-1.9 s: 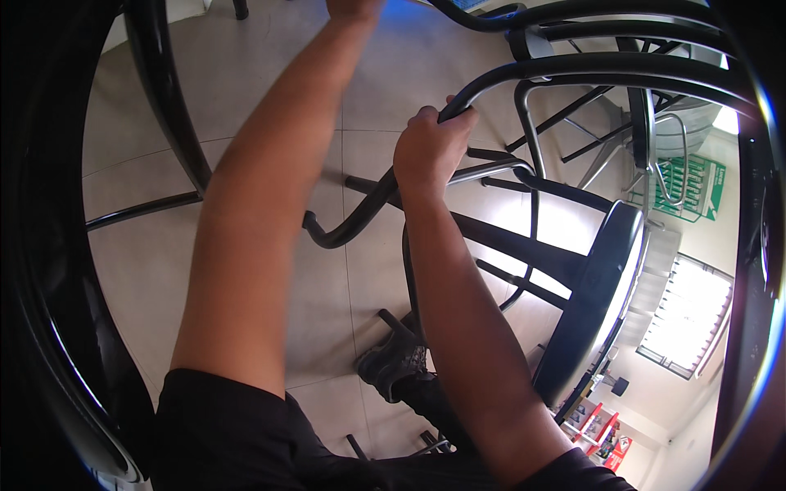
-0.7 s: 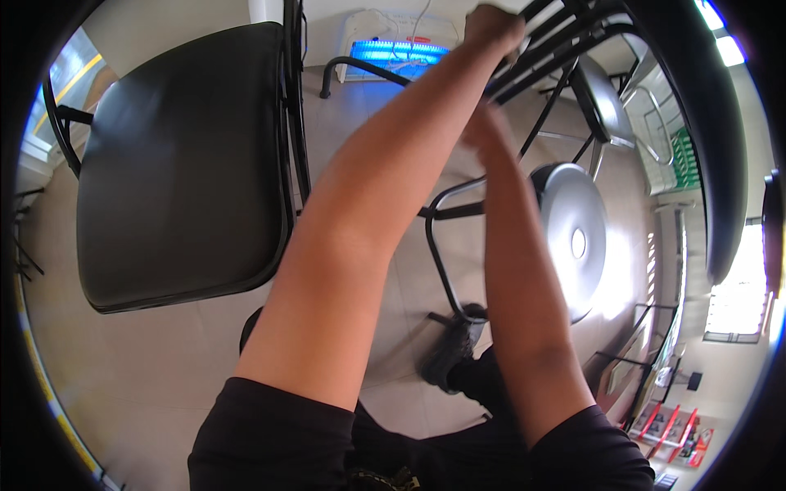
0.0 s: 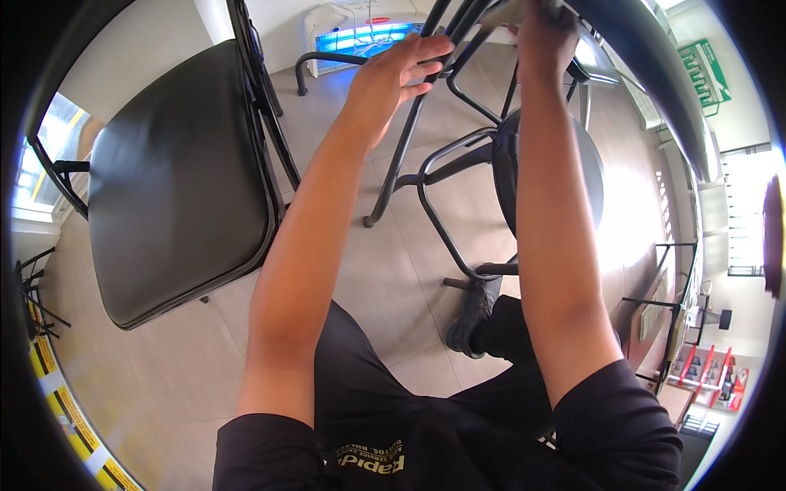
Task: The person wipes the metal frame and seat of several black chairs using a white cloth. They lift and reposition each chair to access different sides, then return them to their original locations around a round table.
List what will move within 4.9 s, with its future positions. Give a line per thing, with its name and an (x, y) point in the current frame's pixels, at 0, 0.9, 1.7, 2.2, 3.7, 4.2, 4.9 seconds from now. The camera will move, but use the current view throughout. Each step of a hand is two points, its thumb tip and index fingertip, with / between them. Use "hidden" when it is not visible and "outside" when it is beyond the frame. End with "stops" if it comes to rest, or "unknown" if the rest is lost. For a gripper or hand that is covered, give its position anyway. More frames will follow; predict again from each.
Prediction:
white cloth: (506, 15) hidden (472, 40) (437, 45) (485, 71) (516, 49) (544, 30)
left hand: (421, 41)/(438, 41) (412, 100)/(415, 83) (403, 108)/(407, 100) (430, 63)/(427, 45) (473, 91)/(480, 86) (460, 36)/(453, 35) (509, 67)/(498, 63)
right hand: outside outside (461, 51)/(481, 42) (446, 50)/(435, 49) (508, 47)/(492, 50) (502, 12)/(501, 6) (542, 39)/(540, 43)

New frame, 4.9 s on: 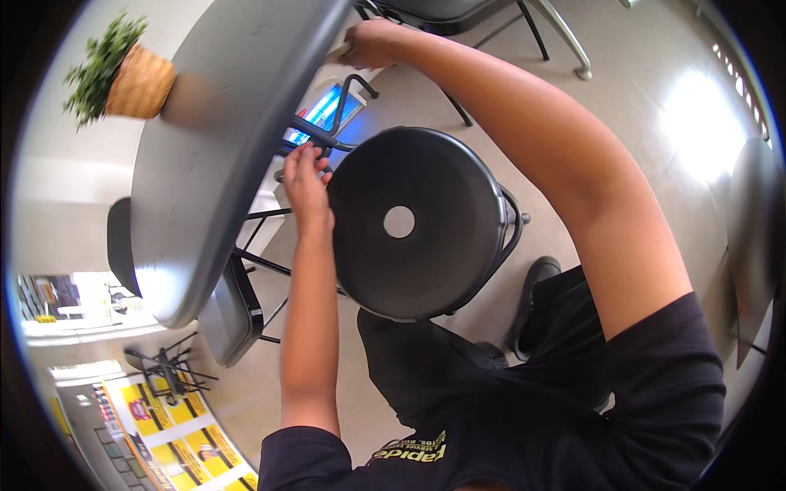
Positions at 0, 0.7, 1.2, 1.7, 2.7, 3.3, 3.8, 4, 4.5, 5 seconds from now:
white cloth: (339, 52) hidden hidden (311, 144) (306, 145) (319, 148) (342, 162) (357, 167) (364, 145) (397, 164)
left hand: (305, 149)/(310, 144) (319, 137)/(322, 132) (305, 160)/(315, 162) (298, 156)/(303, 163) (273, 137)/(275, 139) (277, 136)/(278, 136) (299, 133)/(296, 147) (352, 172)/(345, 185) (336, 160)/(324, 172) (307, 139)/(304, 158)
right hand: (339, 66)/(357, 59) (319, 79)/(305, 65) (251, 105)/(239, 93) (322, 148)/(304, 137) (318, 149)/(313, 152) (321, 148)/(316, 152) (347, 160)/(342, 151) (369, 163)/(361, 154) (364, 164)/(362, 159) (410, 163)/(405, 154)

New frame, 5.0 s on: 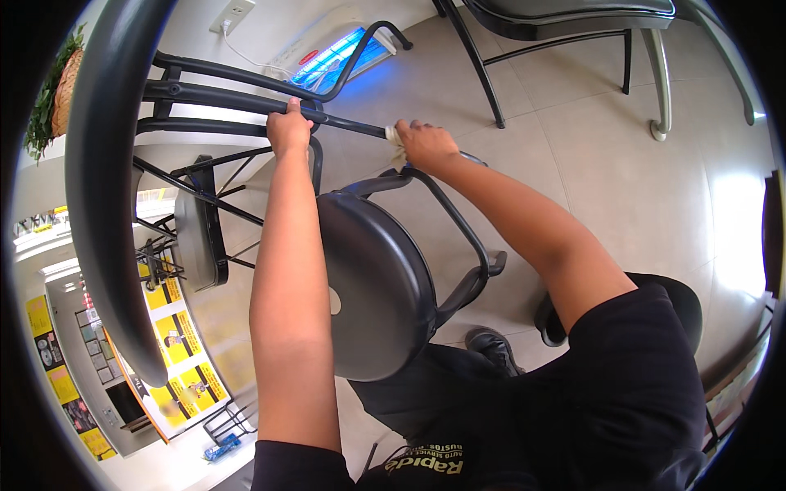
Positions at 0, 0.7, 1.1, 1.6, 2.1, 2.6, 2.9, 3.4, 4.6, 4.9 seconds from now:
white cloth: (395, 141) (407, 127) (339, 124) (424, 146) (472, 162) (487, 166) (486, 167) (407, 130) (299, 112) (217, 94)
left hand: (295, 97)/(291, 114) (292, 97)/(290, 115) (293, 95)/(290, 113) (294, 94)/(294, 112) (289, 95)/(293, 109) (290, 96)/(294, 110) (292, 95)/(299, 108) (288, 111)/(294, 105) (248, 112)/(256, 100) (211, 115)/(237, 85)
right hand: (410, 145)/(408, 132) (425, 145)/(428, 119) (340, 133)/(348, 116) (435, 157)/(433, 138) (473, 172)/(475, 152) (487, 176)/(487, 160) (477, 167)/(476, 161) (361, 129)/(359, 122) (288, 120)/(287, 106) (224, 112)/(223, 88)

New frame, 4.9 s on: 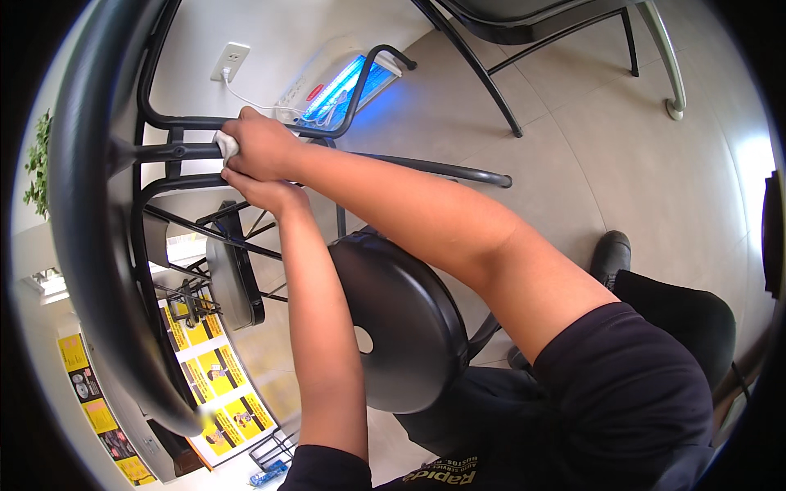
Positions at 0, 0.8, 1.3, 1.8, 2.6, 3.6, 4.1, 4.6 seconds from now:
white cloth: (226, 145) (422, 164) (511, 224) (502, 213) (340, 135) (418, 49) (377, 54) (397, 106)
round black stool: (393, 325) (393, 325) (392, 316) (379, 275) (366, 253) stops
left hand: (223, 166)/(245, 133) (250, 141)/(265, 132) (253, 135)/(265, 136) (262, 126)/(268, 137) (246, 149)/(263, 151) (244, 155)/(263, 157) (242, 160)/(262, 162) (249, 147)/(265, 148)
right hand: (235, 162)/(231, 137) (450, 172)/(443, 156) (502, 233)/(507, 242) (491, 219)/(489, 231) (345, 146)/(331, 137) (405, 62)/(409, 50) (370, 65)/(376, 60) (410, 118)/(397, 113)

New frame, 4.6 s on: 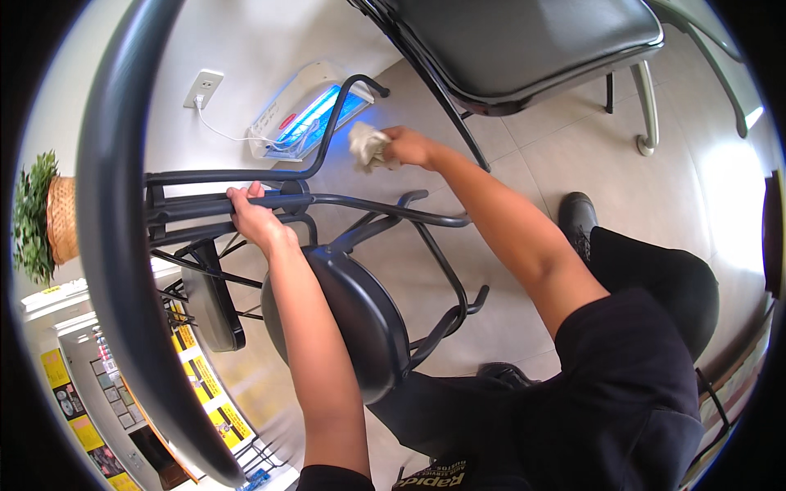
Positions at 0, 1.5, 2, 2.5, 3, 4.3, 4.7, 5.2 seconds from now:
white cloth: (368, 146) (596, 82) (565, 64) (586, 57) (494, 96) (576, 65) (479, 113) (467, 187)
left hand: (225, 192)/(240, 189) (555, 41)/(560, 32) (570, 13)/(558, 10) (548, 12)/(537, 3) (540, 20)/(531, 13) (549, 5)/(545, 11) (542, 0)/(539, 7) (447, 173)/(457, 168)
right hand: (381, 159)/(368, 151) (583, 79)/(589, 74) (547, 64)/(553, 59) (568, 61)/(571, 60) (484, 105)/(476, 93) (562, 75)/(560, 53) (467, 137)/(460, 112) (477, 203)/(459, 173)

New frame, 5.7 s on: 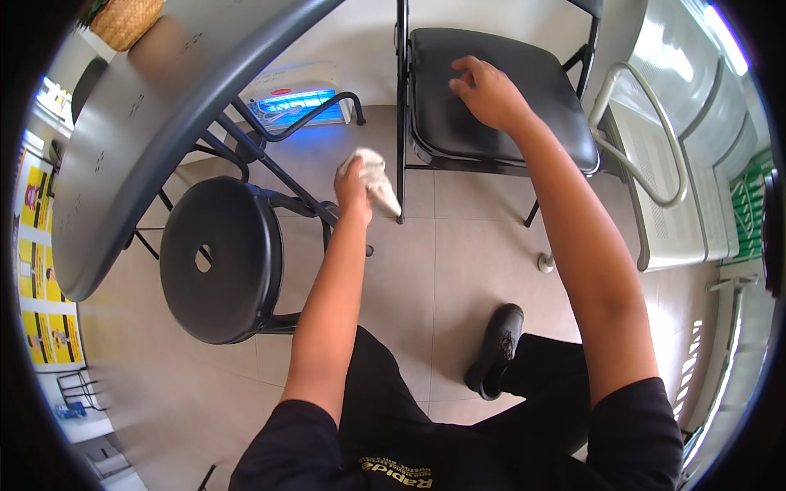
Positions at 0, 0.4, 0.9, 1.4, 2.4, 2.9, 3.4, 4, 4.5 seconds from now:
white cloth: (372, 178) (394, 91) (392, 218) (395, 182) (475, 184) (515, 186) (503, 207) (549, 228) (561, 141)
left hand: (356, 156)/(357, 154) (393, 93)/(389, 81) (401, 218)/(388, 210) (408, 178)/(380, 166) (417, 183)/(416, 170) (516, 194)/(511, 181) (500, 178)/(512, 178) (435, 178)/(447, 187) (466, 185)/(458, 193)
right hand: (451, 91)/(450, 74) (446, 97)/(451, 85) (445, 95)/(451, 82) (445, 92)/(450, 83) (440, 97)/(446, 86) (446, 98)/(451, 88) (503, 215)/(511, 205) (561, 232)/(553, 229) (561, 147)/(564, 140)

